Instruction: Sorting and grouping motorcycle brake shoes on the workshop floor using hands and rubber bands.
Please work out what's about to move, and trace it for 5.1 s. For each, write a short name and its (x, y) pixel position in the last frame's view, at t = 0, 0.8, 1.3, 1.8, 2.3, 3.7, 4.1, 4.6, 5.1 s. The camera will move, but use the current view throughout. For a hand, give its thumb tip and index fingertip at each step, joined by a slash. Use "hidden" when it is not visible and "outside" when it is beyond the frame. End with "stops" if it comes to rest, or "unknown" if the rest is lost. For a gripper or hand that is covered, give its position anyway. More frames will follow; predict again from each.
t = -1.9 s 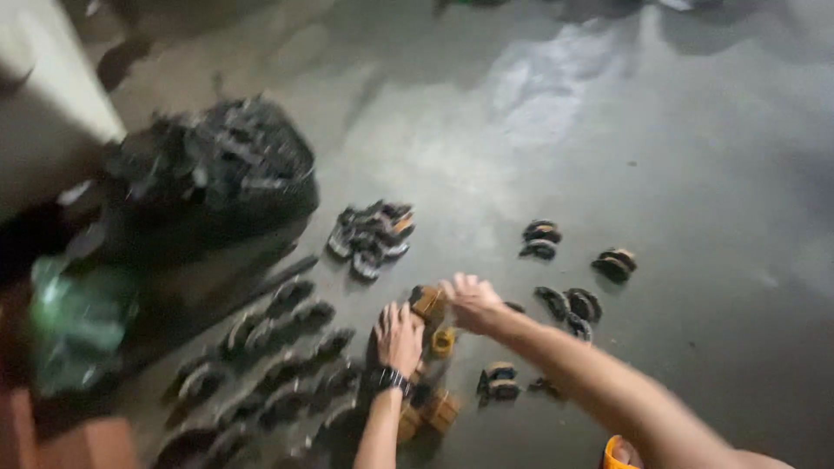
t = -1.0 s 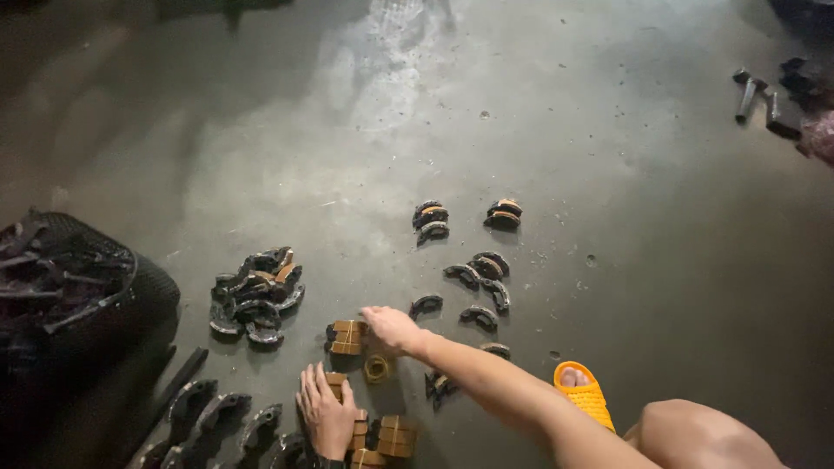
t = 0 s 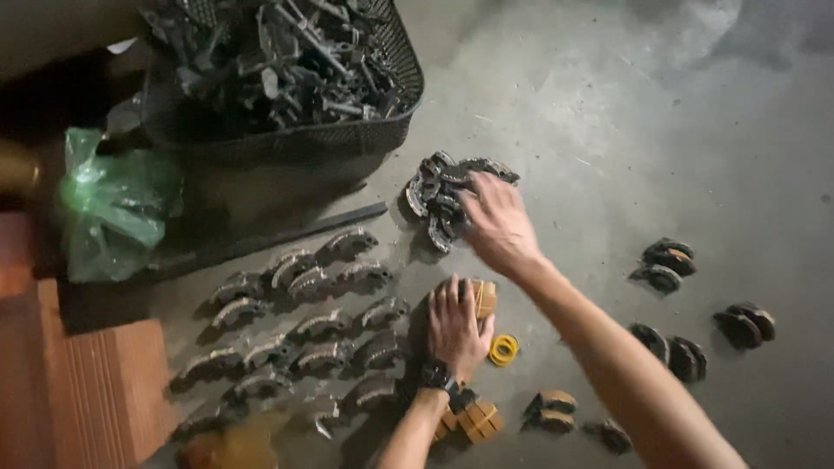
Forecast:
curved brake shoe with brown lining: hidden hidden hidden (549, 219) hidden (521, 278) stops
curved brake shoe with brown lining: hidden hidden hidden hidden (514, 200) (557, 247) (548, 250) (545, 253) (522, 264)
right hand: (465, 228)/(464, 190) (506, 228)/(526, 184) (534, 266)/(549, 243) (542, 232)/(533, 223) (518, 219)/(526, 197) (564, 268)/(567, 259) (575, 247)/(580, 257) (541, 269)/(553, 244) (529, 289)/(524, 248)

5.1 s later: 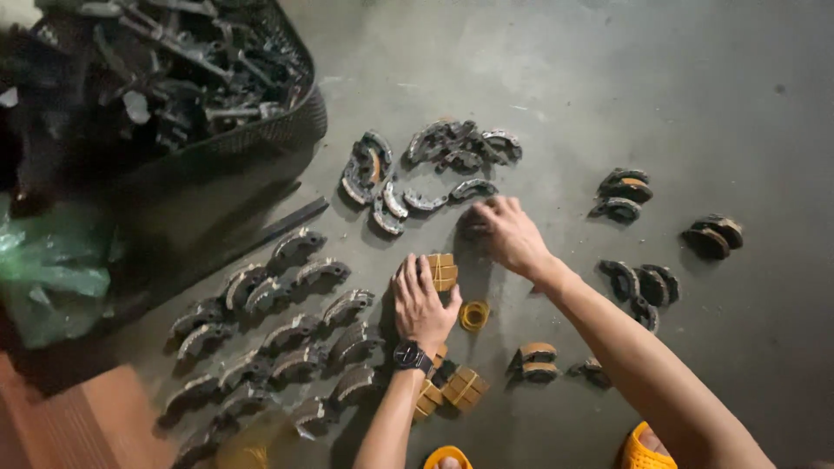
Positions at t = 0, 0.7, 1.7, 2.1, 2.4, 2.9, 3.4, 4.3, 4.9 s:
curved brake shoe with tan lining: hidden (492, 140) (509, 196) (514, 219) (514, 223) (528, 227) stops
curved brake shoe with worn lining: hidden hidden hidden hidden hidden hidden (449, 120) (519, 192) (518, 204)
left hand: (454, 285)/(422, 256) (453, 283)/(420, 253) (458, 282)/(429, 250) (474, 238)/(461, 198) (469, 231)/(461, 196) (477, 214)/(474, 206) (483, 214)/(471, 195) (480, 219)/(475, 209) (479, 220)/(476, 205)
right hand: (491, 242)/(476, 202) (502, 151)/(503, 137) (532, 195)/(535, 188) (542, 223)/(541, 210) (538, 229)/(536, 214) (536, 187)/(537, 179) (464, 133)/(445, 115) (521, 189)/(518, 177) (532, 199)/(519, 193)

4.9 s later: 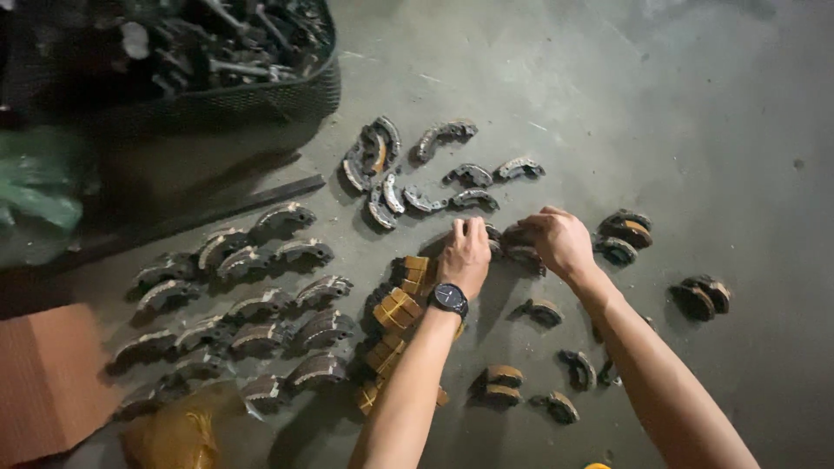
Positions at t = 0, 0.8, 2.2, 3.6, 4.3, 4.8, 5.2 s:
curved grey brake shoe: (452, 132) (426, 134) (549, 233) (526, 222) stops
curved dark brake shoe: (473, 199) (473, 199) (473, 199) (473, 199) (479, 205) (470, 152) (463, 150)
curved dark brake shoe: (468, 175) (468, 175) (468, 175) (468, 175) (477, 182) (463, 154) (451, 132)
left hand: (477, 241)/(477, 225) (483, 231)/(478, 227) (479, 250)/(479, 228) (477, 245)/(475, 220) (460, 199)/(469, 175) (454, 144)/(451, 126) (397, 143)/(392, 124)
right hand: (535, 231)/(524, 222) (437, 148)/(429, 117) (542, 242)/(546, 220) (559, 304)/(577, 251) (562, 286)/(560, 255) stops

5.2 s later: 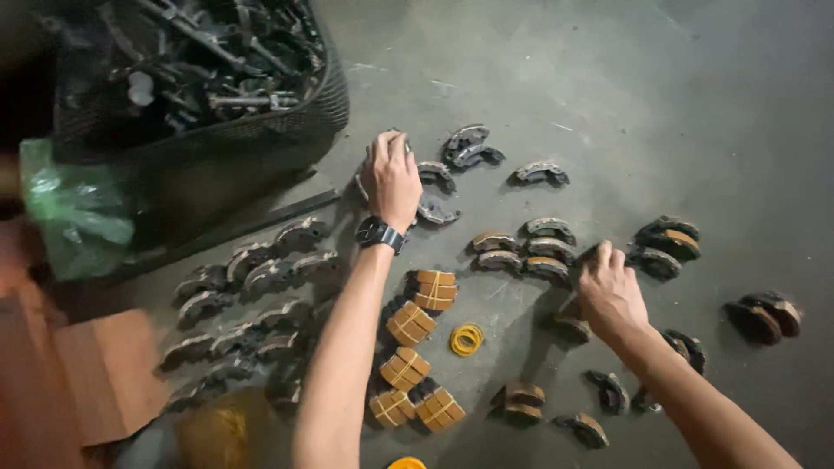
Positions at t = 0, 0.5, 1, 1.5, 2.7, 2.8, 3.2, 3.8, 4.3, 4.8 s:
curved brake shoe with orange lining: (395, 166) (395, 166) (391, 157) (396, 168) (497, 217) (500, 226) stops
curved silver brake shoe: (396, 225) (396, 225) (396, 225) (396, 225) (396, 225) (396, 225) (396, 225) (396, 221) (390, 236) (411, 235)
left hand: (410, 153)/(404, 136) (349, 173)/(344, 161) (397, 169)/(387, 157) (403, 180)/(389, 176) (497, 224)/(497, 215) (465, 217)/(466, 208) (354, 205)/(353, 197) (399, 225)/(382, 212) (399, 249)/(362, 225) (417, 251)/(416, 227)

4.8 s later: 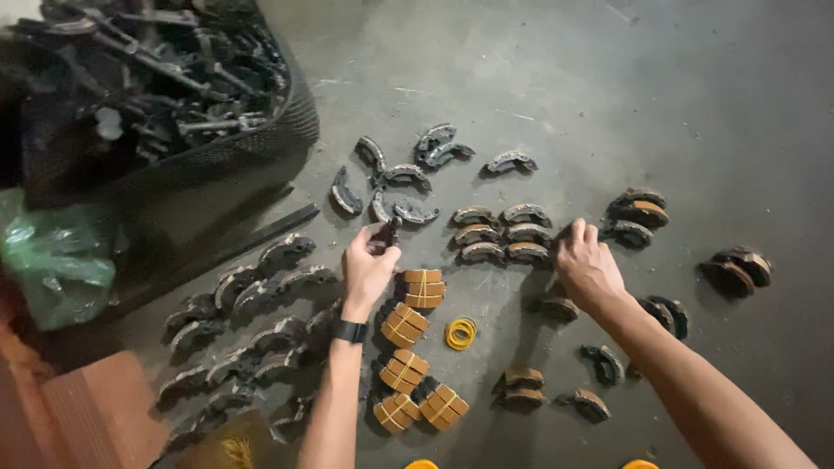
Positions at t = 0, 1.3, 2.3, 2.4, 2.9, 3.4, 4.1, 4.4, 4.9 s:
curved brake shoe with brown lining: (482, 253) (482, 253) (482, 253) (482, 253) (482, 253) (482, 253) (482, 253) (466, 258) (465, 245)
curved brake shoe with brown lining: (477, 234) (477, 234) (477, 230) (478, 230) (448, 234) (446, 295) (495, 334) (438, 319) (423, 317)
curved brake shoe with tan lining: (528, 253) (528, 253) (528, 253) (528, 253) (528, 253) (528, 253) (500, 286) (430, 306) (428, 313)
curved brake shoe with worn lining: (528, 233) (528, 233) (528, 233) (528, 233) (528, 233) (521, 233) (487, 313) (442, 312) (425, 307)
curved silver brake shoe: (387, 233) (406, 185) stops
left hand: (395, 247)/(391, 225) (444, 231)/(439, 216) (462, 234)/(458, 226) (469, 239)/(462, 228) (445, 242)/(438, 237) (436, 300)/(449, 283) (460, 306)/(493, 294) (437, 330)/(451, 300) (418, 314)/(432, 303)
right hand: (570, 265)/(572, 245) (569, 265)/(572, 240) (565, 268)/(570, 240) (566, 263)/(569, 239) (569, 268)/(572, 240) (546, 229)/(542, 219) (514, 283)/(505, 274) (487, 262)/(475, 251) (475, 261)/(474, 247)

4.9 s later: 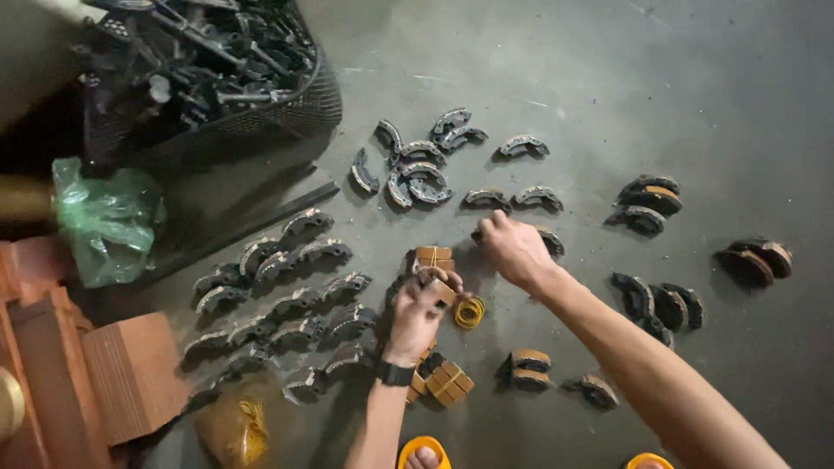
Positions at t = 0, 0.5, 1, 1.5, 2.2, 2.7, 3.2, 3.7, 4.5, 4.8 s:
curved brake shoe with brown lining: (482, 234) (481, 259) (481, 285) (481, 290) (481, 293) (481, 290) (488, 291) (474, 299) (496, 296) (488, 313)
curved brake shoe with brown lining: (437, 287) (452, 316) (450, 323) (456, 324) (453, 331) (469, 310) (498, 328) (461, 333) (461, 324) (474, 337)
curved brake shoe with tan lining: (442, 284) (463, 304) (468, 307) (471, 309) (470, 314) (479, 297) (497, 310) (470, 317) (477, 315) (480, 330)
curved brake shoe with worn lining: (439, 280) (464, 295) (464, 299) (467, 304) (466, 310) (465, 300) (476, 297) (461, 314) (483, 312) (485, 321)
left hand: (432, 284)/(446, 276) (441, 287)/(474, 277) (492, 319)/(484, 304) (488, 323)/(486, 309) (439, 285)/(473, 283) (485, 304)/(491, 292) (481, 296)/(498, 297) (482, 323)/(487, 309) (498, 330)/(498, 324) (492, 358)/(495, 343)
right hand: (490, 245)/(489, 231) (487, 319)/(482, 293) (496, 326)/(494, 297) (490, 327)/(490, 301) (511, 304)/(497, 293) (509, 317)/(509, 302) (495, 359)/(513, 307) (503, 346)/(500, 305) (507, 332)/(499, 314) (509, 394)/(479, 332)

